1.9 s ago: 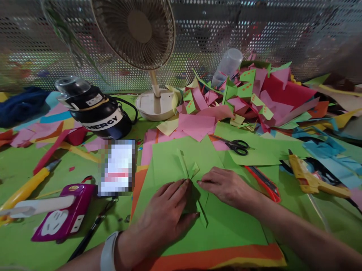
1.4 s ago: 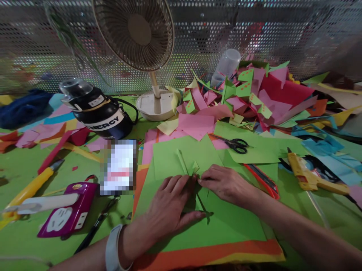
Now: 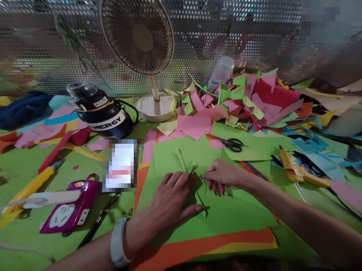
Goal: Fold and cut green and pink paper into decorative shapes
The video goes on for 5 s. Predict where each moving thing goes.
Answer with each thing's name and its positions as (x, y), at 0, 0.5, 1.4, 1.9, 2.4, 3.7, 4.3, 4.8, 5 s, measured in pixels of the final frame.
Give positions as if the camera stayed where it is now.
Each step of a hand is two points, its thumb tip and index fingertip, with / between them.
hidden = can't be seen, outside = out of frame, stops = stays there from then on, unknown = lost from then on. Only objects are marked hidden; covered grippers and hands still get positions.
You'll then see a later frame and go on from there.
green folded paper butterfly: (193, 179) (193, 178) (193, 180) (193, 180) (192, 174) (200, 154) (198, 159) (197, 156) (197, 155)
left hand: (203, 208)/(195, 180) (202, 203)/(196, 177) (192, 177)/(185, 188) (188, 180)/(182, 190) (186, 180)/(184, 185) (200, 148)/(198, 158) (202, 155)/(201, 158) stops
right hand: (200, 178)/(211, 189) (195, 179)/(209, 189) (197, 179)/(209, 189) (220, 170)/(230, 186) (275, 167)/(267, 165) (206, 165)/(206, 164) (208, 174)/(199, 168) (209, 174)/(206, 177) (205, 169)/(207, 173)

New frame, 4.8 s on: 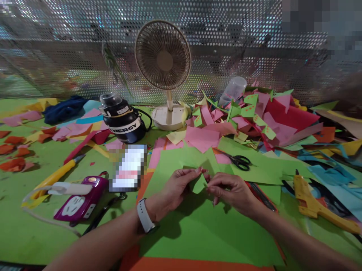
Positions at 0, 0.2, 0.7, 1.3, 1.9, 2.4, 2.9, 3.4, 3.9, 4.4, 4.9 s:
left hand: (205, 171)/(205, 173) (205, 171)/(206, 172) (206, 174)/(206, 177) (209, 178)/(209, 176) (211, 179)/(209, 176) (210, 178)/(211, 175) (207, 174)/(208, 171) (205, 175)/(202, 173) stops
right hand: (208, 190)/(206, 192) (206, 184)/(208, 189) (207, 179)/(211, 188) (208, 181)/(211, 189) (207, 181)/(209, 190) (207, 181)/(210, 190) (206, 180)/(206, 191) (204, 185)/(205, 194) (199, 190)/(202, 199) (204, 184)/(206, 198) (203, 186)/(203, 199)

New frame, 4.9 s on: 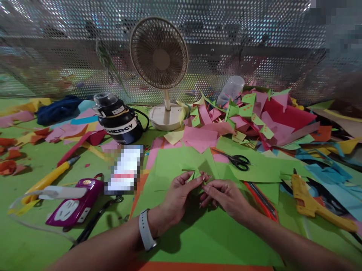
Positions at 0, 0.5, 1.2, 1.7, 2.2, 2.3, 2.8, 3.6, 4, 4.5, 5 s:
green folded paper butterfly: (197, 167) (207, 173) (199, 165) (194, 165) (204, 179) (204, 179) (202, 172) (199, 168) stops
left hand: (205, 178)/(199, 176) (220, 199)/(217, 197) (189, 157)/(187, 160) (191, 160)/(184, 162) (203, 175)/(195, 177) (204, 174)/(196, 177) (202, 173)/(195, 176) (206, 181)/(199, 177) (206, 181)/(200, 178) stops
right hand: (201, 188)/(201, 200) (210, 182)/(212, 188) (208, 181)/(209, 188) (216, 178)/(209, 168) (209, 202)/(199, 197) (208, 204)/(200, 195) (205, 188)/(205, 193) (206, 186)/(211, 193) stops

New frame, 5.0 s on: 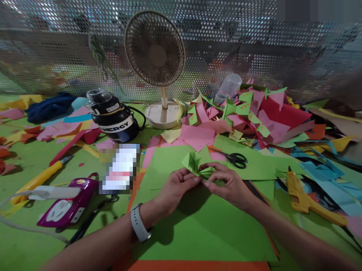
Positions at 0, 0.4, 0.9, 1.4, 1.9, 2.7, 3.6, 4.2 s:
green folded paper butterfly: (197, 166) (197, 166) (196, 166) (193, 163) (195, 164) (196, 166) (191, 169) (190, 178)
left hand: (204, 180)/(196, 179) (202, 179)/(198, 178) (203, 178)/(198, 180) (198, 171)/(194, 171) (199, 174)/(195, 174) (199, 174)/(195, 175) (200, 175)/(201, 179) (203, 182)/(205, 186)
right hand: (204, 184)/(208, 191) (204, 184)/(208, 191) (203, 185)/(207, 192) (206, 175)/(207, 174) (201, 180)/(200, 187) (208, 174)/(213, 181) (208, 176)/(205, 174) (206, 177)/(205, 184)

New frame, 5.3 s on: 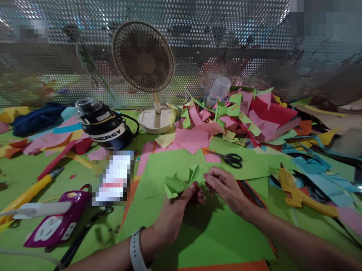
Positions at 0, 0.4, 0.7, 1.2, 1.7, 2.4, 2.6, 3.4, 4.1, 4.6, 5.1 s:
green folded paper butterfly: (184, 182) (185, 182) (184, 180) (182, 175) (187, 177) (187, 181) (186, 180) (188, 182) (190, 182) (197, 194) (199, 204)
left hand: (198, 184)/(201, 190) (199, 185)/(201, 191) (199, 185)/(200, 190) (196, 180)/(197, 186) (198, 184)/(198, 187) (200, 192)/(199, 191) (201, 193)/(200, 190) (201, 191)/(201, 192) (202, 193)/(200, 200) (207, 207)/(199, 226) (199, 215)/(191, 221)
right hand: (205, 174)/(209, 187) (201, 181)/(208, 187) (202, 179)/(208, 187) (212, 166)/(210, 178) (203, 182)/(203, 184) (203, 182)/(199, 180) (204, 182)/(203, 171) (205, 184)/(209, 196) (241, 162)/(222, 170) unknown

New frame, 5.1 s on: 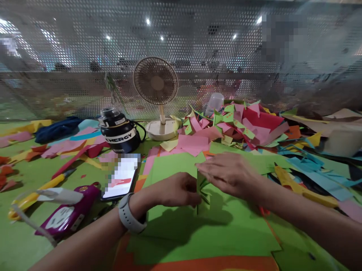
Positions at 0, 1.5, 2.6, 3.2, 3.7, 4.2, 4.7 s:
green folded paper butterfly: (202, 188) (186, 209) (184, 163) stops
pink paper sheet: (193, 144) (193, 144) (193, 144) (191, 141) (190, 142) (190, 142) (192, 129)
left hand: (202, 200)/(195, 206) (189, 184)/(185, 145) (176, 175)/(176, 160) (174, 173)/(175, 161) (175, 174)/(177, 163) (175, 173)/(178, 162) (175, 167)/(176, 156)
right hand: (204, 175)/(194, 172) (201, 203)/(183, 202) (196, 145)/(195, 140) (192, 148)/(192, 138) (192, 142)/(192, 139) (193, 141)/(191, 135) (199, 124)/(196, 124)

